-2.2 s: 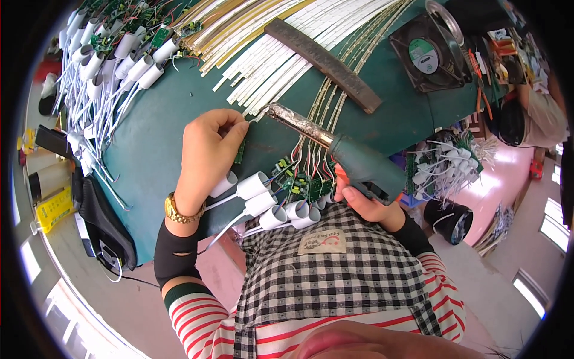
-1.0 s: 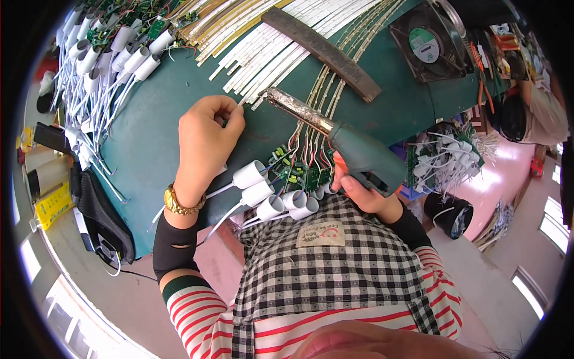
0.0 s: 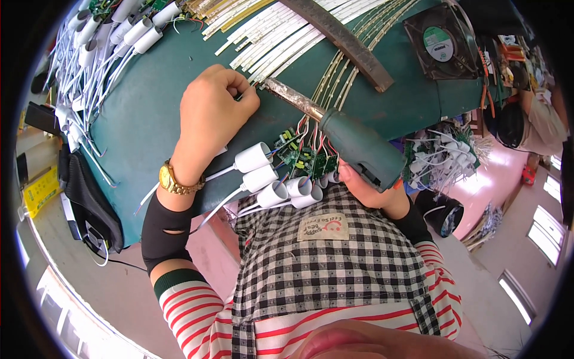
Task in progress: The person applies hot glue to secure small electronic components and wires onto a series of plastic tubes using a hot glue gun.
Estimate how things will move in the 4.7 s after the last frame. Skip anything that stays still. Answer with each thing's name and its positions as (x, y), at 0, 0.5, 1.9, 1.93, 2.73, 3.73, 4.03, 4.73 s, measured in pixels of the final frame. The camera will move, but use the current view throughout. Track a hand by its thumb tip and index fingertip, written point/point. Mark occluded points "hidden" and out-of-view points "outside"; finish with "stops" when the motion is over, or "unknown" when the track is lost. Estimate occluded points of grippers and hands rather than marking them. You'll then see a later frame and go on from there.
green soldering gun: (343, 132) (346, 131) (369, 128) (369, 129) (350, 137) (360, 134) (365, 126) (357, 120)
right hand: (336, 173)/(336, 155) (338, 175)/(339, 159) (354, 169)/(354, 152) (352, 170)/(352, 154) (344, 176)/(340, 149) (346, 172)/(341, 151) (356, 165)/(353, 138) (350, 156)/(349, 142)

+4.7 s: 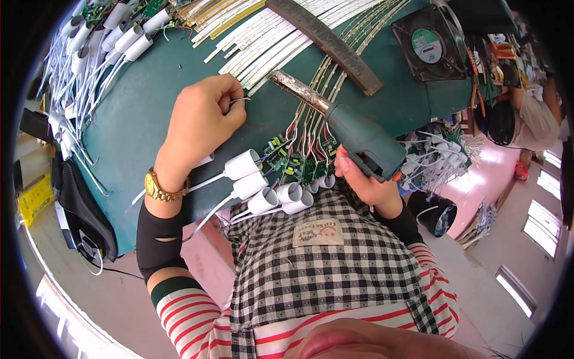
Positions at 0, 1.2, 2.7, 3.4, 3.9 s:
green soldering gun: (347, 125) (341, 123) (338, 138) (364, 135) (367, 136)
right hand: (341, 160)/(340, 147) (333, 163)/(339, 157) (330, 178)/(328, 160) (351, 180)/(344, 147) (350, 173)/(349, 145)

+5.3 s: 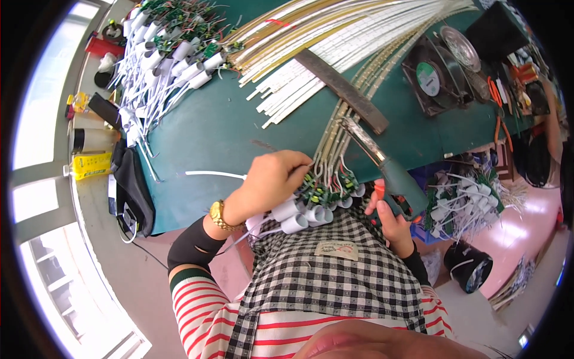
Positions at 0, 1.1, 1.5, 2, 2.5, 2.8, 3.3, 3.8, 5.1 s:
green soldering gun: (393, 174) (382, 172) (369, 167) (357, 159) (346, 165) (347, 160) (347, 160) (375, 156) (379, 158)
white end cap with cable and circuit board: (254, 218) (261, 186) stops
white end cap with cable and circuit board: hidden (194, 134) (215, 148) (220, 149) (221, 148) (220, 147) (220, 148) (220, 148) (227, 145)
left hand: (303, 169)/(305, 162) (247, 119)/(245, 116) (270, 125)/(269, 122) (275, 130)/(274, 126) (276, 132)/(275, 132) (277, 132)/(275, 132) (277, 132)/(275, 132) (277, 132)/(275, 133) (283, 148)/(285, 139)
right hand: (377, 203)/(377, 181) (370, 203)/(367, 177) (358, 202)/(355, 174) (349, 197)/(342, 169) (341, 204)/(340, 191) (341, 200)/(344, 194) (342, 201)/(346, 196) (359, 198)/(356, 169) (366, 196)/(365, 173)

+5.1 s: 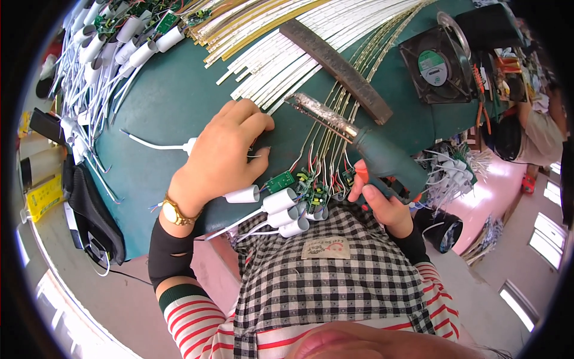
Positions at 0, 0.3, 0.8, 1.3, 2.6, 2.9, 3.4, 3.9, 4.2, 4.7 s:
green soldering gun: (374, 148) (364, 158) (356, 154) (352, 156) (351, 158) (350, 158) (346, 169) (342, 165) (368, 162) (359, 155)
left hand: (260, 141)/(264, 131) (268, 146)/(264, 138) (256, 153)/(258, 148) (256, 125)/(253, 124) stops
right hand: (362, 190)/(358, 165) (352, 197)/(353, 182) (354, 191)/(350, 167) (348, 193)/(352, 184) (349, 196)/(349, 180) (349, 196)/(349, 181) (343, 208)/(341, 191) (342, 205)/(340, 187) (353, 203)/(349, 175) (345, 196)/(348, 189)

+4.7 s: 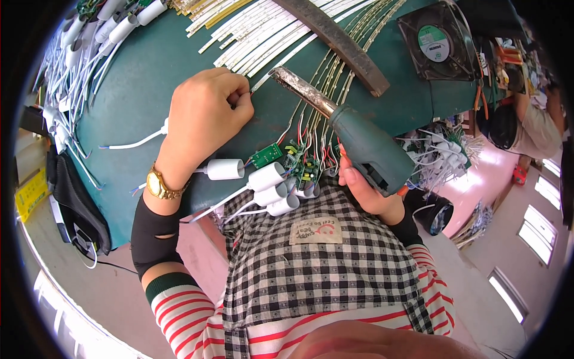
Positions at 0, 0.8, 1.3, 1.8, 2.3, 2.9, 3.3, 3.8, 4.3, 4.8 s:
green soldering gun: (352, 129) (339, 129) (336, 129) (336, 127) (335, 129) (337, 130) (342, 133) (336, 133) (328, 128) (338, 126)
white end cap with cable and circuit board: (166, 127) (149, 143) (146, 141) (145, 159) (153, 152) (163, 144) stops
left hand: (240, 97)/(240, 97) (221, 126)/(234, 110) (216, 111)/(221, 104) (234, 108)/(225, 102) (238, 94)/(231, 91) (241, 96)/(235, 97) (240, 95)/(233, 95) stops
right hand: (336, 173)/(340, 165) (335, 170)/(333, 153) (333, 169)/(334, 150) (333, 168)/(335, 146) (332, 170)/(333, 148) (333, 168)/(334, 149) (334, 178)/(334, 166) (330, 180)/(329, 170) (324, 179)/(328, 170) (332, 180)/(334, 163)

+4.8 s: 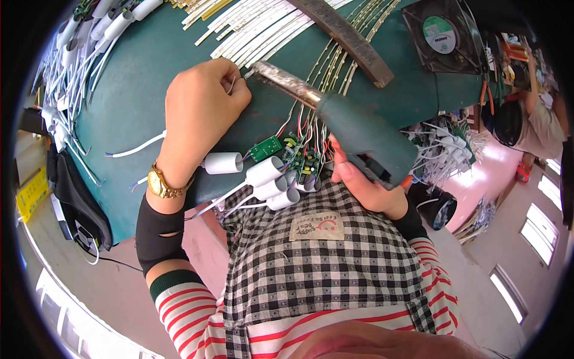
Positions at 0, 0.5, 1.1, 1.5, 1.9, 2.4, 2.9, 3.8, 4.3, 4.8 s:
green soldering gun: (341, 118) (360, 114) (351, 117) (353, 117) (358, 101) (348, 101) (348, 100) (344, 101) (342, 111) (330, 120)
white end cap with cable and circuit board: (163, 136) (163, 135) (163, 134) (163, 134) (163, 134) (164, 134) (132, 155) (153, 139) stops
left hand: (239, 83)/(232, 83) (237, 83)/(231, 83) (237, 83)/(232, 85) (236, 83)/(231, 84) (236, 83)/(232, 83) (236, 81)/(229, 83) (225, 93)/(223, 83) (234, 82)/(229, 78) (231, 88)/(228, 86) (232, 87)/(228, 85)
right hand: (334, 174)/(336, 157) (349, 161)/(348, 126) (345, 163)/(342, 128) (344, 164)/(341, 129) (347, 151)/(345, 121) (344, 147)/(342, 126) (345, 144)/(344, 131) (344, 148)/(341, 127) (339, 158)/(339, 137) (327, 172)/(328, 159)

